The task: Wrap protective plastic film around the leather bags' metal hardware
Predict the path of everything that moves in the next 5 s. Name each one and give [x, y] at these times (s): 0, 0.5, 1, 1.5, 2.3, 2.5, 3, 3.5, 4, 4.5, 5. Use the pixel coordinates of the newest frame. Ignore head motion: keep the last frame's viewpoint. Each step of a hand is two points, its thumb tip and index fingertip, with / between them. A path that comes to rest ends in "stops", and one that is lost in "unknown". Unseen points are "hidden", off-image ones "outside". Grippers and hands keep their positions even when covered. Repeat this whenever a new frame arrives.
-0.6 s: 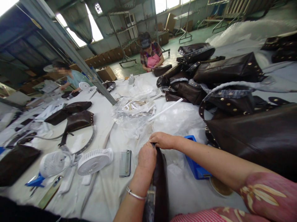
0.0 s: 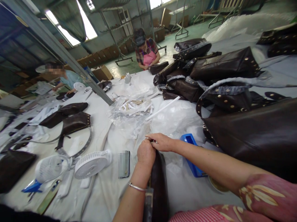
dark brown leather bag with studded strap: [158, 184] [156, 185] [157, 185] [152, 192] outside outside outside outside outside [155, 215] [153, 213]
clear plastic film sleeve: [148, 148] [146, 149] [147, 149] [141, 174] [128, 197] [125, 196] [112, 203] [135, 190] [135, 209] [96, 221] [97, 218]
left hand: [151, 144]/[150, 143] [148, 148]/[148, 150] [149, 148]/[150, 150] [136, 175]/[143, 183] [122, 221]/[133, 211] outside [116, 219]/[122, 205] outside outside unknown
right hand: [153, 144]/[145, 141] [152, 142]/[149, 143] [152, 144]/[151, 146] [152, 142]/[151, 144] [141, 150]/[132, 144] [149, 133]/[143, 126] [106, 204]/[108, 202] [137, 136]/[129, 145] [128, 183]/[127, 187] [141, 130]/[138, 136] [151, 146]/[147, 153]

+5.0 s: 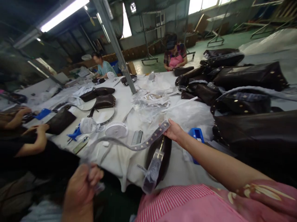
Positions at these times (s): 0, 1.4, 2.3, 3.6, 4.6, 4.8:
dark brown leather bag with studded strap: [159, 160] [153, 152] [151, 157] [144, 155] [148, 153] [148, 152]
clear plastic film sleeve: [128, 146] [138, 139] [134, 140] [129, 144] [135, 146] [136, 145]
left hand: [105, 155]/[109, 154] [141, 157]/[137, 162] [133, 139]/[139, 141] [127, 155]/[128, 160] [135, 156]/[137, 158] [137, 159]/[139, 158]
right hand: [166, 121]/[162, 124] [149, 168]/[150, 170] [143, 155]/[144, 158] [137, 160]/[131, 151] [143, 158]/[141, 151] [138, 157]/[139, 157]

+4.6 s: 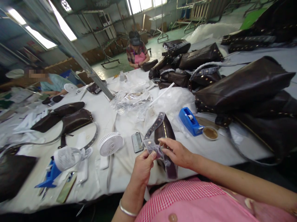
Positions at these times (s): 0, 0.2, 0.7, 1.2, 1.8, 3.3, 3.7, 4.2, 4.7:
clear plastic film sleeve: [150, 143] [150, 142] [147, 144] [147, 141] [143, 141] [154, 134] [155, 131] [160, 127] [160, 122]
left hand: [156, 152]/[157, 154] [159, 154]/[160, 152] [152, 156]/[155, 159] [154, 157]/[157, 159] [144, 151]/[145, 157] [153, 158]/[157, 160] [155, 143]/[157, 145] [161, 144]/[160, 147] [161, 126]/[159, 132]
right hand: [164, 149]/[157, 144] [160, 151]/[159, 151] [156, 158]/[162, 160] [154, 150]/[157, 156] [152, 161]/[155, 163] [155, 152]/[158, 153] [161, 148]/[160, 152] [159, 137]/[161, 140] [164, 136]/[165, 140]

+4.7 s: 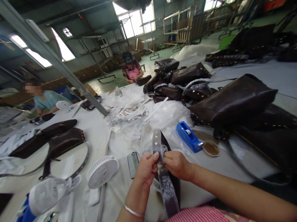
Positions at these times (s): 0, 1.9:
dark brown leather bag with studded strap: [166, 175] [172, 166]
clear plastic film sleeve: [157, 146] [168, 141]
right hand: [163, 163]/[165, 168] [166, 142]/[170, 146]

